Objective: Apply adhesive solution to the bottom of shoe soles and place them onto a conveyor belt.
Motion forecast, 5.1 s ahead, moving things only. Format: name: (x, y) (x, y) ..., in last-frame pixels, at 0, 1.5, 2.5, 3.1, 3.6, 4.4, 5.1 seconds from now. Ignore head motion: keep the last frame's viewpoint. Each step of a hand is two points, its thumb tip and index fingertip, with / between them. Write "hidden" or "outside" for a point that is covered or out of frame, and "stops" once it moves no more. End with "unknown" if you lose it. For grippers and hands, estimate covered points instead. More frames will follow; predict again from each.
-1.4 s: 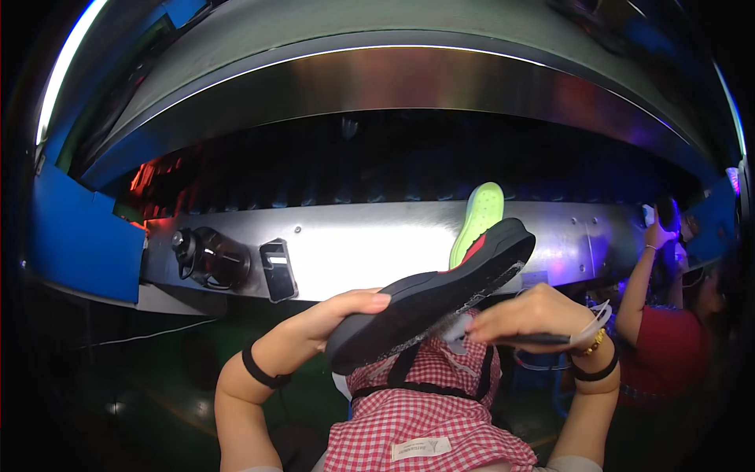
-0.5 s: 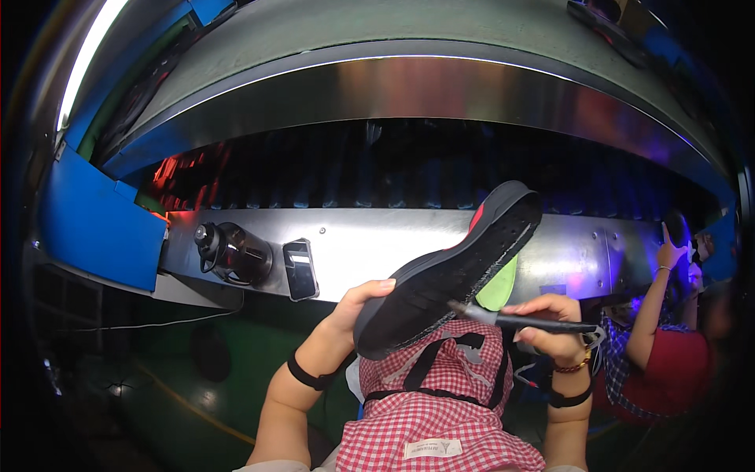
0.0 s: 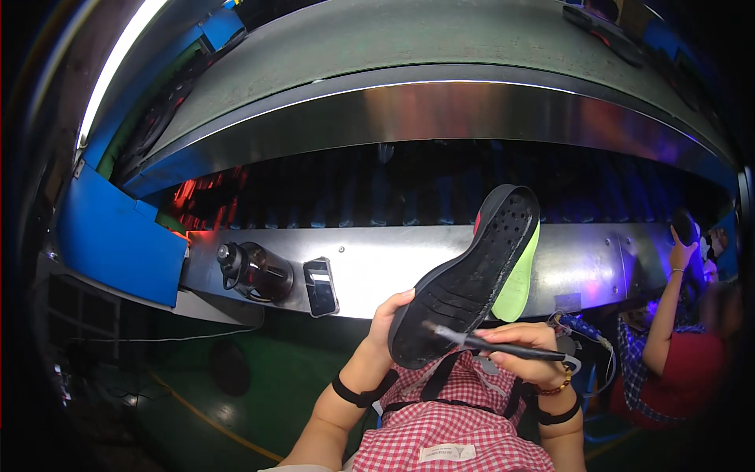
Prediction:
black shoe sole with red accent: (465, 278) (452, 273) (210, 80) stops
black-handled glue brush with feed tube: (495, 346) (516, 348) (530, 291) (537, 300) (534, 300) (552, 299) (577, 285)
left hand: (407, 292)/(445, 286) (390, 314)/(421, 294) (377, 434)/(379, 431) outside (421, 258)/(403, 189) (541, 244)/(562, 178) (538, 304)/(582, 320)
right hand: (492, 358)/(486, 339) (559, 335)/(532, 328) (559, 295)/(543, 287) (566, 306)/(549, 296) (561, 305)/(545, 296) (566, 297)/(547, 289) (548, 310)/(569, 302)

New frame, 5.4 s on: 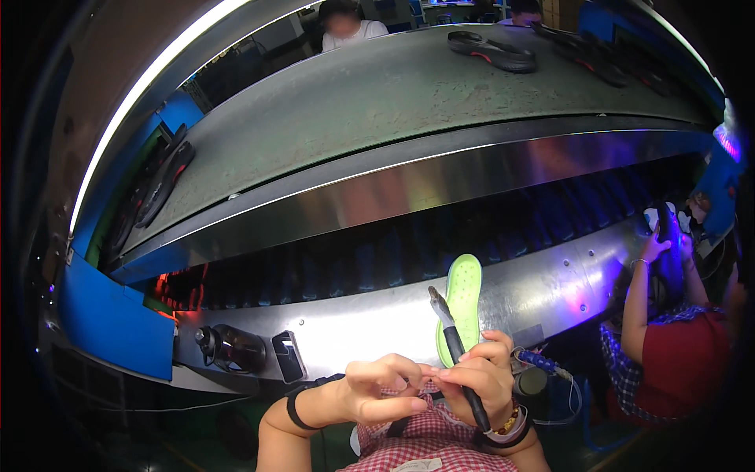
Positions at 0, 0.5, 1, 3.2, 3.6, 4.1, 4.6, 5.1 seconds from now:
black-handled glue brush with feed tube: (459, 354) (454, 358) (451, 360) (448, 354) (443, 354) (455, 361) (441, 360) (470, 343)
left hand: (429, 395)/(429, 399) (418, 387)/(419, 398) (419, 389)/(420, 392) (409, 386)/(432, 368) (402, 376)/(424, 359) (398, 372)/(396, 368) (398, 371)/(396, 362) (390, 191)/(407, 155)
right hand: (430, 379)/(440, 376) (426, 383)/(435, 384) (425, 386)/(432, 386) (435, 377)/(431, 372) (426, 377)/(427, 372) (434, 370)/(439, 367) (423, 377)/(416, 372) (458, 335)/(455, 326)

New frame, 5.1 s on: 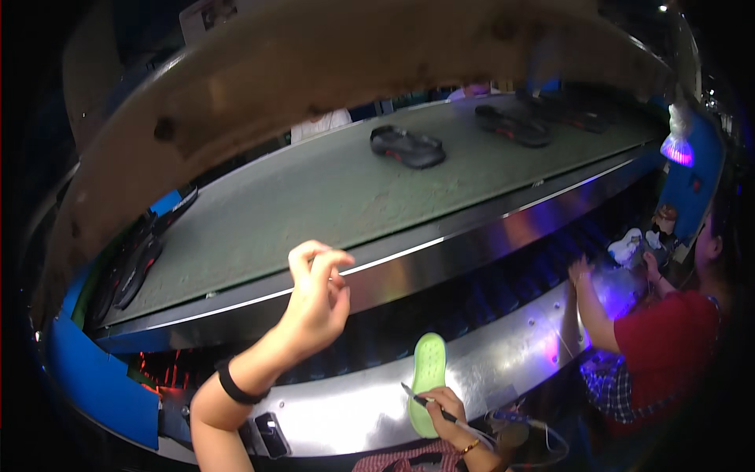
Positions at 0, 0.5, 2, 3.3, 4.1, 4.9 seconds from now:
black shoe sole with red accent: (407, 146) (420, 157) (338, 420) (347, 427) (306, 417) (265, 417)
black-handled glue brush with feed tube: (439, 411) (427, 382) (416, 414) (360, 415) (351, 462) (373, 459)
left hand: (340, 292)/(349, 262) (425, 171)/(412, 153) (306, 437)/(360, 417) (300, 419)/(346, 406) (267, 422)/(320, 403) (231, 430)/(277, 400)
right hand: (426, 405)/(422, 398) (433, 387)/(419, 386) (412, 417)/(407, 406) (349, 434)/(344, 420) (349, 470)/(341, 462) (368, 471)/(359, 462)

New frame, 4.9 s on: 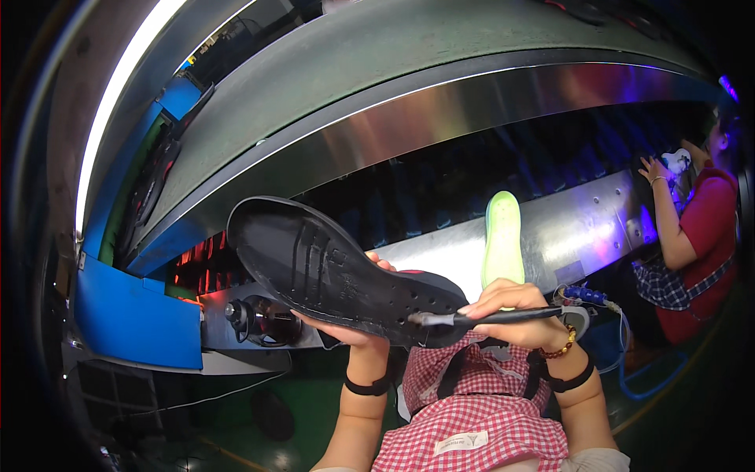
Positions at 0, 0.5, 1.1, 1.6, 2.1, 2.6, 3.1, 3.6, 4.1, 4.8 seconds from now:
black shoe sole with red accent: (342, 277) (343, 273) (404, 209) (475, 261) (466, 284) (453, 284) (439, 271) (421, 282) (405, 274) (379, 274)
black-handled glue brush with feed tube: (484, 317) (500, 338) (496, 348) (501, 328) (527, 316) (530, 307) (525, 268) (501, 278) (476, 333) (483, 316)
left hand: (293, 309)/(356, 252) (283, 302)/(360, 245) (365, 311)/(414, 260) (414, 294)/(456, 283) (403, 293)/(442, 291) (368, 301)/(402, 294) (351, 289)/(392, 277) (372, 260)/(425, 236) (343, 275)/(397, 238) (308, 294)/(362, 223)
right hand: (476, 339)/(468, 324) (490, 358)/(479, 344) (485, 367)/(472, 355) (499, 347)/(482, 339) (520, 334)/(504, 327) (530, 320)/(516, 316) (522, 286)/(512, 271) (488, 294)/(480, 278) (462, 335)/(459, 327) (474, 331)/(466, 317)

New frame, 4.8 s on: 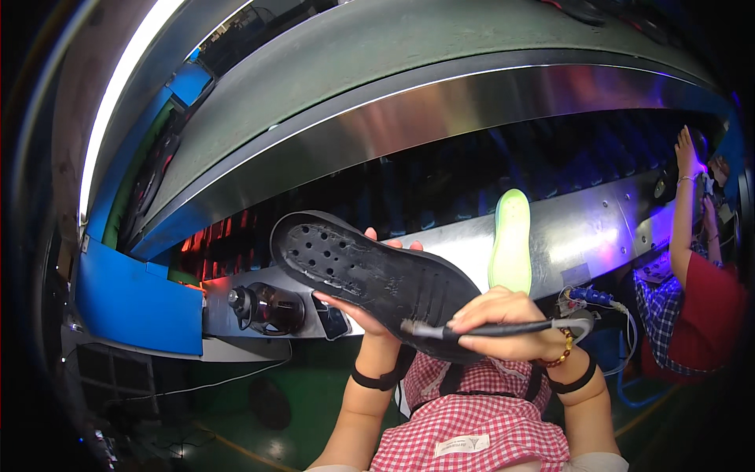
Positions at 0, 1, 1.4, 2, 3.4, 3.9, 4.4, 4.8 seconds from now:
black shoe sole with red accent: (380, 281) (353, 275) (363, 224) (413, 208) (463, 292) (454, 300) (442, 291) (452, 279)
black-handled glue brush with feed tube: (477, 332) (496, 336) (496, 312) (482, 343) (510, 334) (530, 320) (530, 311) (526, 245)
left hand: (310, 296)/(367, 230) (278, 302)/(337, 216) (308, 298)/(375, 220) (355, 286)/(417, 244) (426, 297)/(451, 298) (405, 308)/(434, 310) (394, 305)/(422, 301) (406, 294)/(440, 290)
right hand: (466, 345)/(460, 331) (491, 353)/(482, 340) (499, 319)/(490, 306) (477, 363)/(462, 349) (514, 345)/(492, 344) (526, 334)/(508, 330) (528, 323)/(513, 313) (518, 250)/(509, 245)

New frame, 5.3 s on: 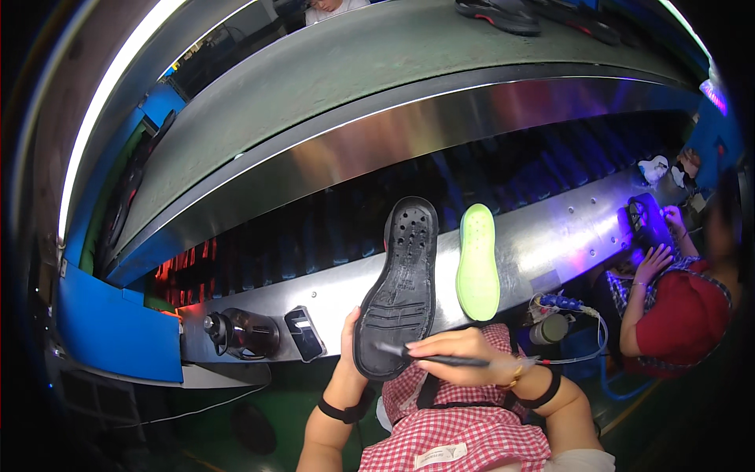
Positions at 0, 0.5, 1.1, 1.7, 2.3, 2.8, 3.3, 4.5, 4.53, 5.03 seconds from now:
black shoe sole with red accent: (399, 290) (388, 296) (389, 295) (383, 292) (385, 291) (387, 291) (386, 291) (147, 183) stops
black-handled glue brush with feed tube: (434, 356) (474, 299) (459, 315) (467, 318) (458, 335) (462, 309) (497, 303) (490, 288) (487, 286) (468, 286)
left hand: (355, 307)/(394, 295) (340, 325)/(386, 307) (342, 322)/(383, 302) (332, 329)/(377, 304) (341, 319)/(382, 301) (337, 321)/(383, 301) (334, 325)/(379, 302) (156, 159)/(168, 164) (165, 150)/(171, 156) (434, 43)/(416, 2)
right hand: (424, 366)/(413, 355) (467, 315)/(448, 291) (443, 333)/(421, 315) (453, 331)/(437, 309) (428, 360)/(419, 351) (435, 330)/(419, 315) (491, 306)/(487, 280) (479, 282)/(484, 245) (479, 283)/(483, 246) (462, 294)/(468, 259)

